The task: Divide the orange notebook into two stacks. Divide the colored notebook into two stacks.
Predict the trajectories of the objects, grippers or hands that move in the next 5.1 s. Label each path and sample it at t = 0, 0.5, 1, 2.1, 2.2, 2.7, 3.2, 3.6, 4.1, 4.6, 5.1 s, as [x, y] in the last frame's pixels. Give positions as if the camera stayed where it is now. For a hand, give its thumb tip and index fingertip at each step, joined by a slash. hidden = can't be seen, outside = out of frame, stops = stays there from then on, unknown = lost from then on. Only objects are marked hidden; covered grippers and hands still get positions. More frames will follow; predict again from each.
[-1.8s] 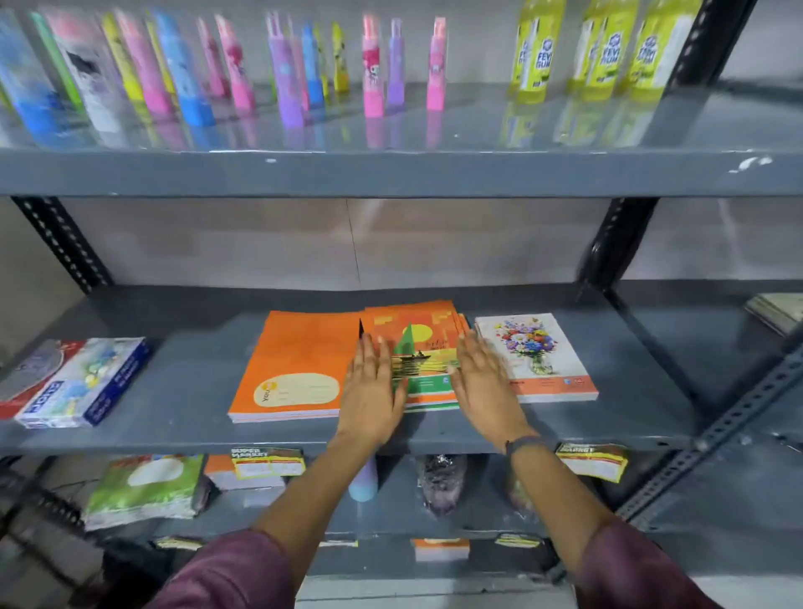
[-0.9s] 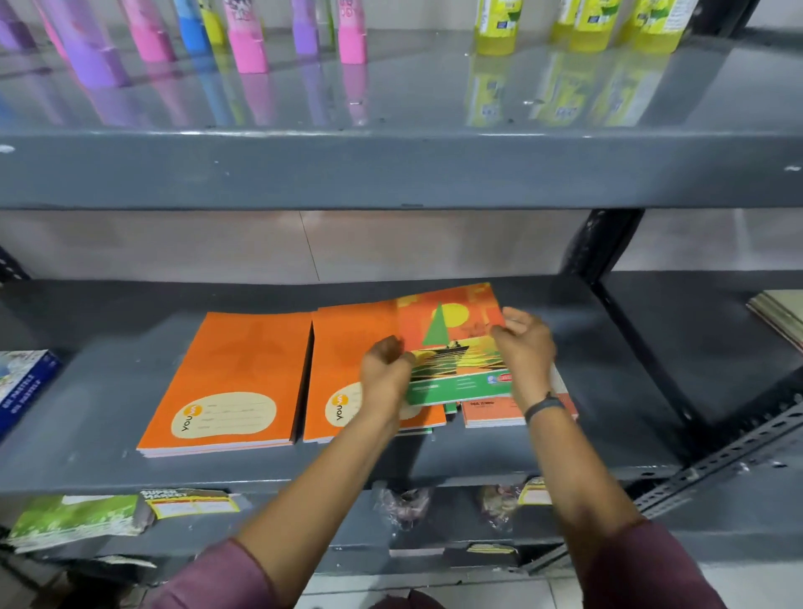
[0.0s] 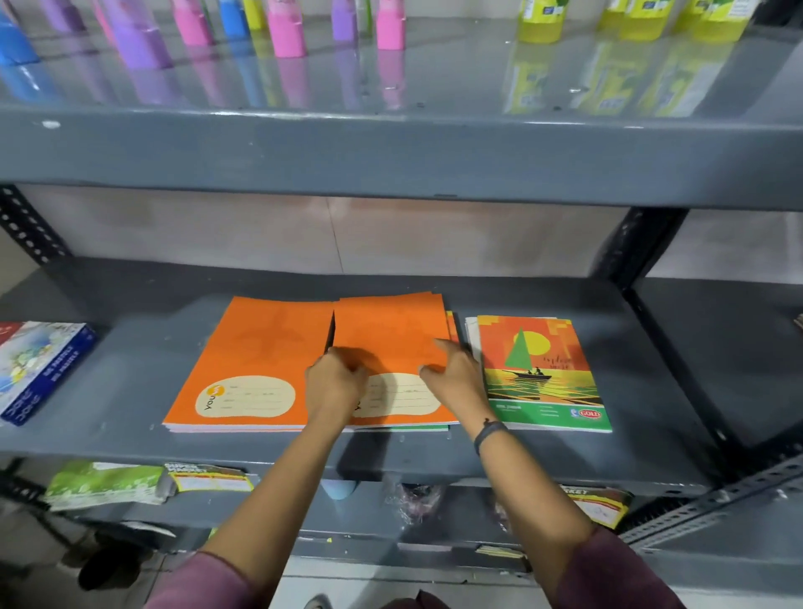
orange notebook: [394, 355] [355, 346] [224, 356] [243, 363] [243, 363] [243, 363] [243, 363] [243, 363] [243, 363] hidden hidden
sailboat cover notebook: hidden [331, 394] [331, 394] [391, 365] [397, 363] [532, 363] [541, 368] stops
orange notebook: hidden hidden [380, 306] [380, 306] [380, 306] [380, 306] [396, 353] [396, 347] [348, 327] [257, 354] [247, 361]
sailboat cover notebook: hidden hidden [395, 409] [395, 409] [395, 409] [395, 409] [395, 409] [395, 409] [395, 409] [395, 409] [385, 375]
left hand: [357, 364]/[362, 370] [327, 342]/[321, 329] [200, 357]/[197, 350] [372, 353]/[372, 346] [371, 354]/[373, 348] [490, 343]/[496, 339] [383, 345]/[366, 341] [359, 345]/[358, 341] [277, 335]/[275, 320] [174, 374]/[183, 362] [348, 353]/[348, 338]
right hand: [423, 362]/[436, 336] [408, 350]/[417, 330] [282, 364]/[300, 361] [422, 345]/[450, 324] [426, 340]/[450, 317] [559, 344]/[572, 333] [468, 337]/[482, 310] [425, 360]/[444, 333] [380, 338]/[394, 306] [285, 370]/[304, 340] [410, 370]/[433, 360]

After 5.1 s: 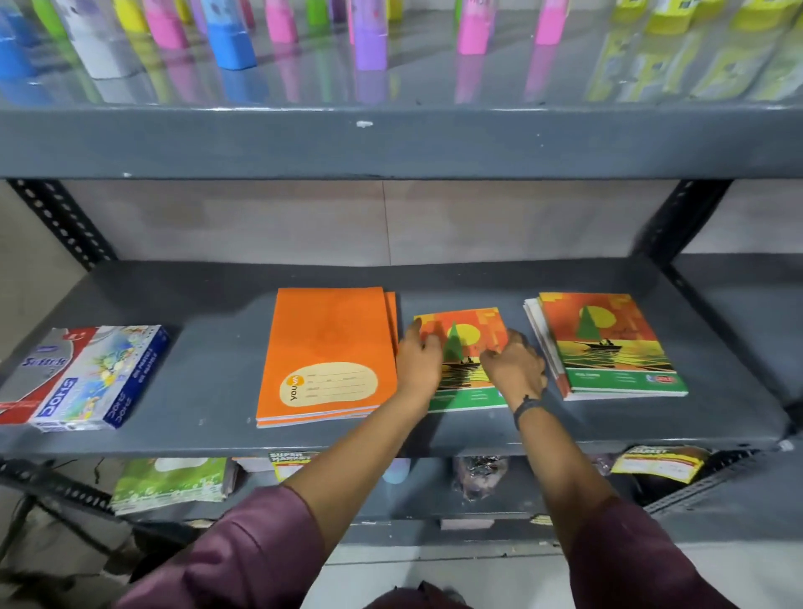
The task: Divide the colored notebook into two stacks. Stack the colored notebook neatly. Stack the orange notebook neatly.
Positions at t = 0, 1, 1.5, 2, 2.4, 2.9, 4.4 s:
sailboat cover notebook: [465, 357] [609, 337] [603, 337] [611, 338] [598, 337] stops
left hand: [432, 337]/[423, 325] [554, 312]/[575, 313] [552, 270]/[590, 295] [589, 325]/[596, 336] [590, 408]/[548, 360] [580, 402]/[550, 363] [259, 292]/[292, 326]
right hand: [486, 351]/[502, 341] [639, 321]/[645, 321] [642, 273]/[618, 302] [656, 326]/[623, 328] [647, 410]/[636, 376] [642, 404]/[648, 372] [402, 305]/[376, 323]

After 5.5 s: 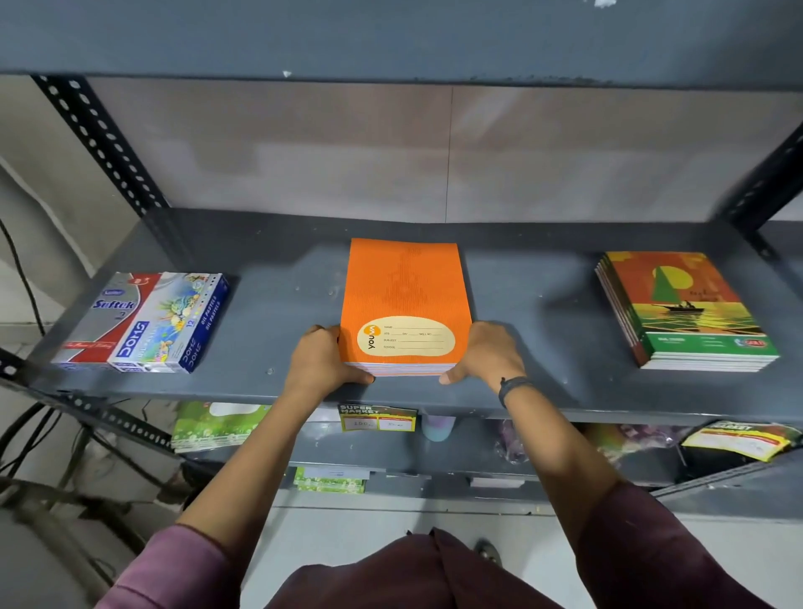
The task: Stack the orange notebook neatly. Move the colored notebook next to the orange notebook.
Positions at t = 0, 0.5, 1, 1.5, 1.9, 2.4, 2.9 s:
orange notebook: [405, 301] [405, 301] [436, 303] [466, 303] [458, 303] stops
sailboat cover notebook: [684, 305] [684, 305] [684, 305] [684, 305] [684, 305] [668, 302] [614, 297]
left hand: [373, 374]/[347, 344] [343, 309]/[347, 316] [381, 317]/[386, 311] [419, 315]/[419, 312] [568, 303]/[549, 283] [627, 331]/[627, 310] [570, 326]/[572, 307]
right hand: [441, 382]/[461, 353] [455, 340]/[450, 329] [491, 339]/[484, 326] [550, 315]/[553, 312] [733, 297]/[734, 294] [712, 318]/[698, 321] [658, 319]/[645, 317]

